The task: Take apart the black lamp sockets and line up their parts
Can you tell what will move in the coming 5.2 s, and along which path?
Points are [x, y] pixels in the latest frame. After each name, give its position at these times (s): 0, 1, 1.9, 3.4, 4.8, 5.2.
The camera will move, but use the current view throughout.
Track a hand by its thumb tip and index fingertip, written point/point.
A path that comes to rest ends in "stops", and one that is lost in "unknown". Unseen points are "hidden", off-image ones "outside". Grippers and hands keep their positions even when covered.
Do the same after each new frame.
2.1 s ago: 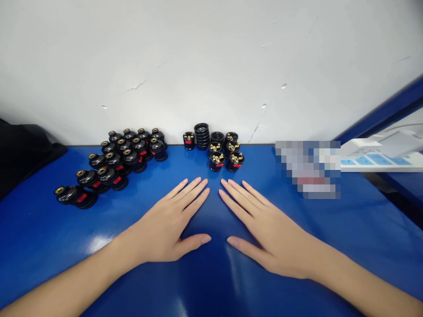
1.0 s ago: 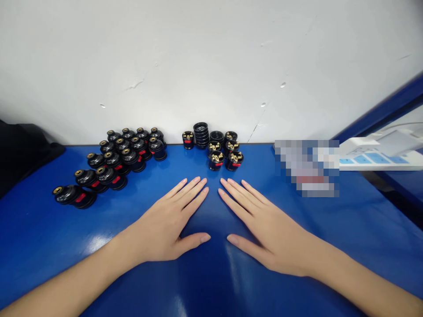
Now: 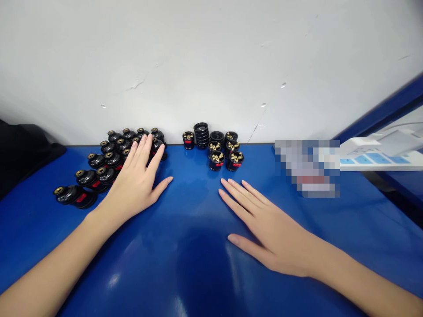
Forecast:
black socket core with red switch and brass terminals: [216, 161] [216, 161] [211, 178] [200, 202] [195, 201] [200, 202]
black plastic socket ring: [217, 136] [217, 136] [217, 136] [219, 129] [226, 201] [223, 200]
left hand: [170, 176]/[171, 142] [187, 201]/[192, 169] [187, 202]/[193, 172] [196, 212]/[203, 191] [193, 210]/[206, 189] [201, 209]/[204, 194]
right hand: [229, 235]/[217, 193] [236, 221]/[223, 188] [218, 203]/[209, 180] [224, 133]/[220, 136] [233, 208]/[223, 194] [230, 212]/[222, 194]

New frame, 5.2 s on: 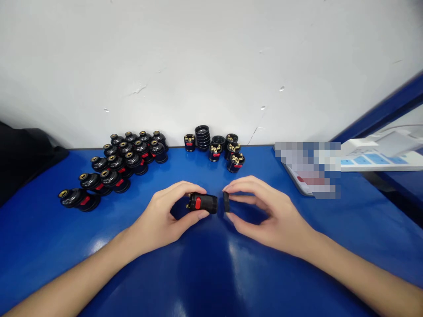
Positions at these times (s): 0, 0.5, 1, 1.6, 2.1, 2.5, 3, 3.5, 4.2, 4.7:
black plastic socket ring: [226, 202] [225, 209] stops
left hand: [204, 211]/[207, 195] [212, 216]/[209, 202] [213, 220]/[210, 202] [212, 212]/[210, 207] [215, 222]/[210, 202] [215, 219]/[211, 205] [215, 220]/[210, 205] [215, 219]/[208, 204] [214, 218]/[209, 204] [214, 217]/[209, 209]
right hand: [233, 213]/[225, 196] [229, 220]/[222, 203] [228, 221]/[221, 202] [231, 219]/[223, 211] [228, 217]/[222, 203] [231, 218]/[224, 213] [229, 222]/[223, 213] [228, 220]/[222, 207] [227, 221]/[219, 204] [230, 220]/[222, 212]

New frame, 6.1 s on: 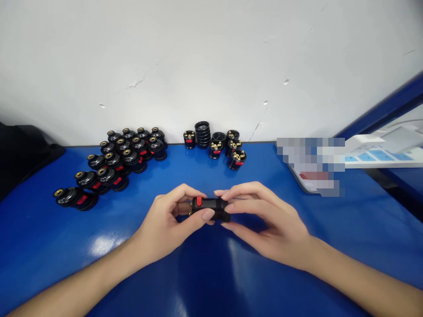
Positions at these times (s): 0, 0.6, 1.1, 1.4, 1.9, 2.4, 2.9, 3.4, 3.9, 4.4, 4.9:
left hand: [213, 213]/[208, 205] [214, 214]/[207, 205] [215, 219]/[206, 202] [215, 217]/[207, 203] [215, 218]/[207, 207] [214, 218]/[206, 207] [215, 219]/[206, 203] [214, 221]/[205, 202] [215, 219]/[206, 199] [198, 191]/[210, 201] [208, 208]/[212, 200]
right hand: [231, 222]/[226, 214] [230, 220]/[220, 207] [227, 221]/[220, 203] [229, 217]/[222, 202] [233, 218]/[223, 213] [227, 223]/[222, 206] [224, 222]/[220, 203] [229, 219]/[220, 202] stops

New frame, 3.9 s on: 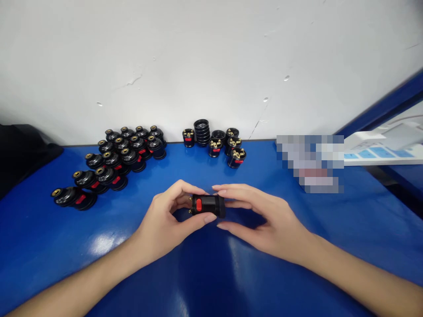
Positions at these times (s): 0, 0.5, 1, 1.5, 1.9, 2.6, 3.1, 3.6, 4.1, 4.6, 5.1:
left hand: [215, 217]/[205, 198] [197, 190]/[209, 199] [207, 207]/[211, 198] [209, 216]/[212, 196] [208, 217]/[212, 196] [210, 217]/[215, 196] [211, 221]/[213, 196] [203, 206]/[211, 190] [207, 217]/[213, 187] [202, 208]/[210, 190] [204, 210]/[205, 185]

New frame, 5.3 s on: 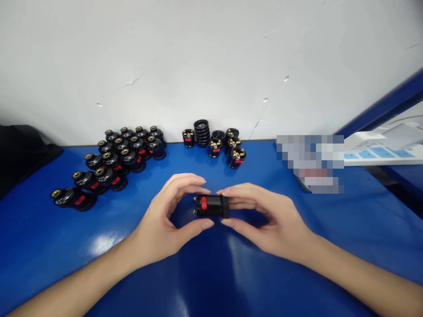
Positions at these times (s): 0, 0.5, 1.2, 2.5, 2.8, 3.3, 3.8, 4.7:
left hand: [211, 222]/[206, 183] [203, 212]/[207, 188] [206, 215]/[205, 187] [206, 220]/[208, 190] [207, 221]/[207, 191] [208, 221]/[205, 187] [209, 224]/[206, 186] [206, 215]/[206, 186]

